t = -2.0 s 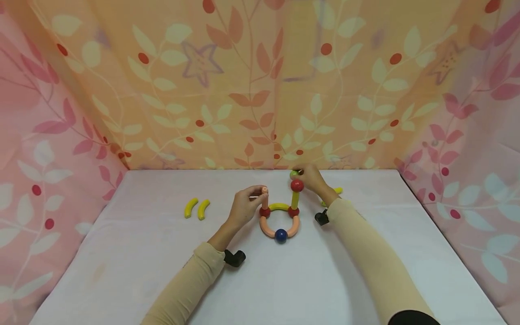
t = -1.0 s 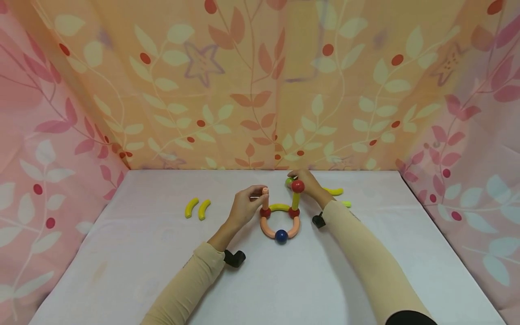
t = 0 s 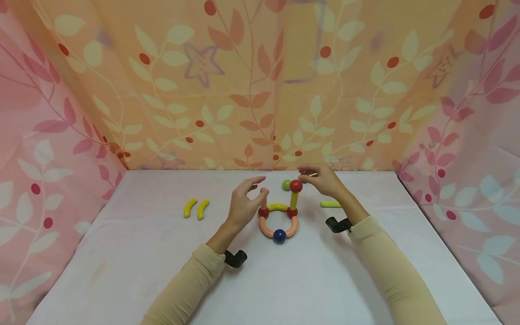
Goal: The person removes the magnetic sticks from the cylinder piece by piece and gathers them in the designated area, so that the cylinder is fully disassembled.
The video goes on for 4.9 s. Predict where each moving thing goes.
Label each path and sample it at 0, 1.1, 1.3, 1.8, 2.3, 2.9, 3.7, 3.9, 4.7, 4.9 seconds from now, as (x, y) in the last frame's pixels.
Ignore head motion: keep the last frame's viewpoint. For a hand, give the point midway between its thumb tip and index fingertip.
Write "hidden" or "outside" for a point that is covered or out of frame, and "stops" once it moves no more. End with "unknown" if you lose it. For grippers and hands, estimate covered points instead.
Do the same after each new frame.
red magnetic ball: (296, 186) (296, 186) (296, 186) (296, 187) (305, 171) (305, 175) (309, 173) (309, 173) (300, 179) (299, 181)
left hand: (266, 184) (294, 197) stops
right hand: (298, 174) (293, 184) (293, 185) (293, 187) (304, 171) (305, 172) (306, 170) (306, 170) (296, 179) (296, 182)

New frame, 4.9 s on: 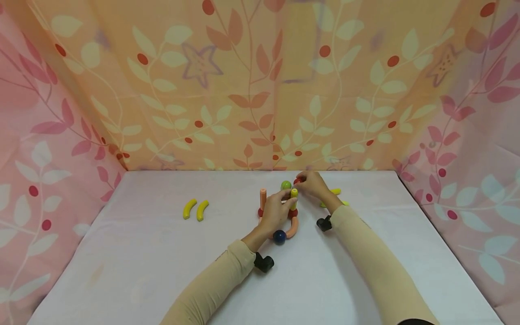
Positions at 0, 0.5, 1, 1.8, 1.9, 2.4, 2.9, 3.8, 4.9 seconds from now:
left hand: (296, 195) (296, 195) (296, 195) (296, 184) (295, 180) (269, 174) (257, 190) (265, 210) (266, 213)
right hand: (296, 182) (295, 184) (296, 185) (295, 170) (295, 168) (287, 170) (269, 181) (260, 195) (260, 185)

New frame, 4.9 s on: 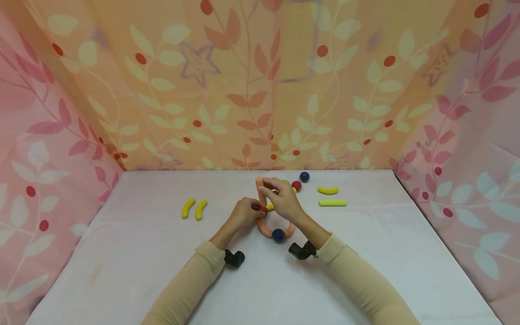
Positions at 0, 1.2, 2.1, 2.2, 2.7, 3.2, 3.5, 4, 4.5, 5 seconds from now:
straight pink magnetic stick: (261, 191) (300, 201) (326, 206) (326, 206) (330, 211) (331, 214) (330, 213) (337, 212) stops
left hand: (264, 213) (264, 211) (264, 212) (264, 211) (264, 211) (264, 211) (264, 211) (264, 211) (264, 208) (275, 202)
right hand: (258, 185) (293, 197) (318, 204) (318, 206) (323, 212) (325, 213) (325, 212) (320, 203) (312, 195) (305, 194)

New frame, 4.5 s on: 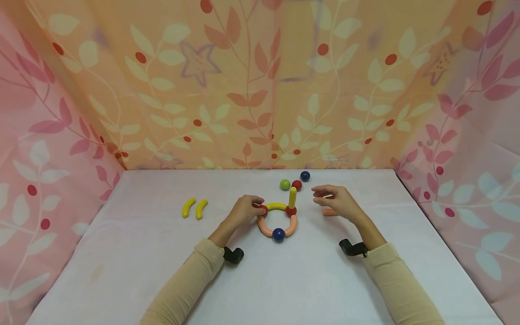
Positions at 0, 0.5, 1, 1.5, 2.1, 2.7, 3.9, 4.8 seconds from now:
straight yellow magnetic stick: (292, 198) (292, 198) (292, 198) (291, 198) (292, 198) (299, 200) (327, 208) (337, 220)
left hand: (264, 207) (275, 202) (287, 205) (290, 209) stops
right hand: (313, 195) (305, 194) (295, 194) (291, 194) (292, 192) (296, 191) (324, 210) (333, 222)

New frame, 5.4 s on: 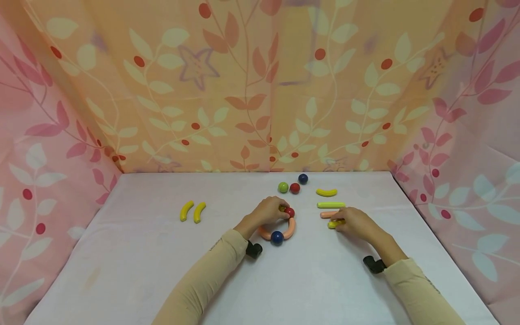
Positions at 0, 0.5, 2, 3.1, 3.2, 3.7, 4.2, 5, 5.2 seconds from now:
straight yellow magnetic stick: (336, 224) (347, 225) stops
left hand: (289, 214) (279, 207) (263, 214) (263, 214) (262, 214) (263, 214) (263, 214) (273, 204) (272, 205)
right hand: (333, 227) (330, 225) (274, 203) (268, 209) (269, 208) (271, 208) (278, 209) (284, 214) (284, 214)

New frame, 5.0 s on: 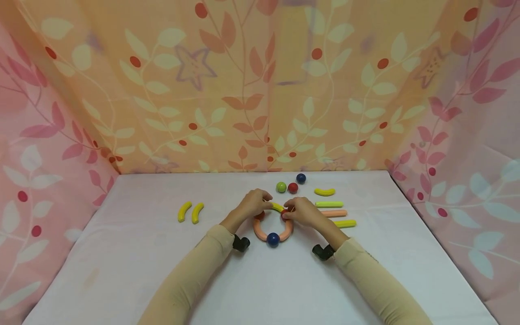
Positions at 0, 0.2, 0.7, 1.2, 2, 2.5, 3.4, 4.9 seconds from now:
curved yellow magnetic stick: (275, 207) (275, 207) (273, 206) (268, 210) (257, 219) (260, 218) (261, 219) (249, 213)
pink magnetic arc with red and blue balls: (273, 239) (273, 239) (274, 239) (290, 241) (299, 236) stops
left hand: (271, 204) (270, 205) (263, 215) (265, 229) (274, 243) (258, 217) (261, 222) (252, 214)
right hand: (282, 214) (282, 214) (281, 215) (277, 215) (269, 221) stops

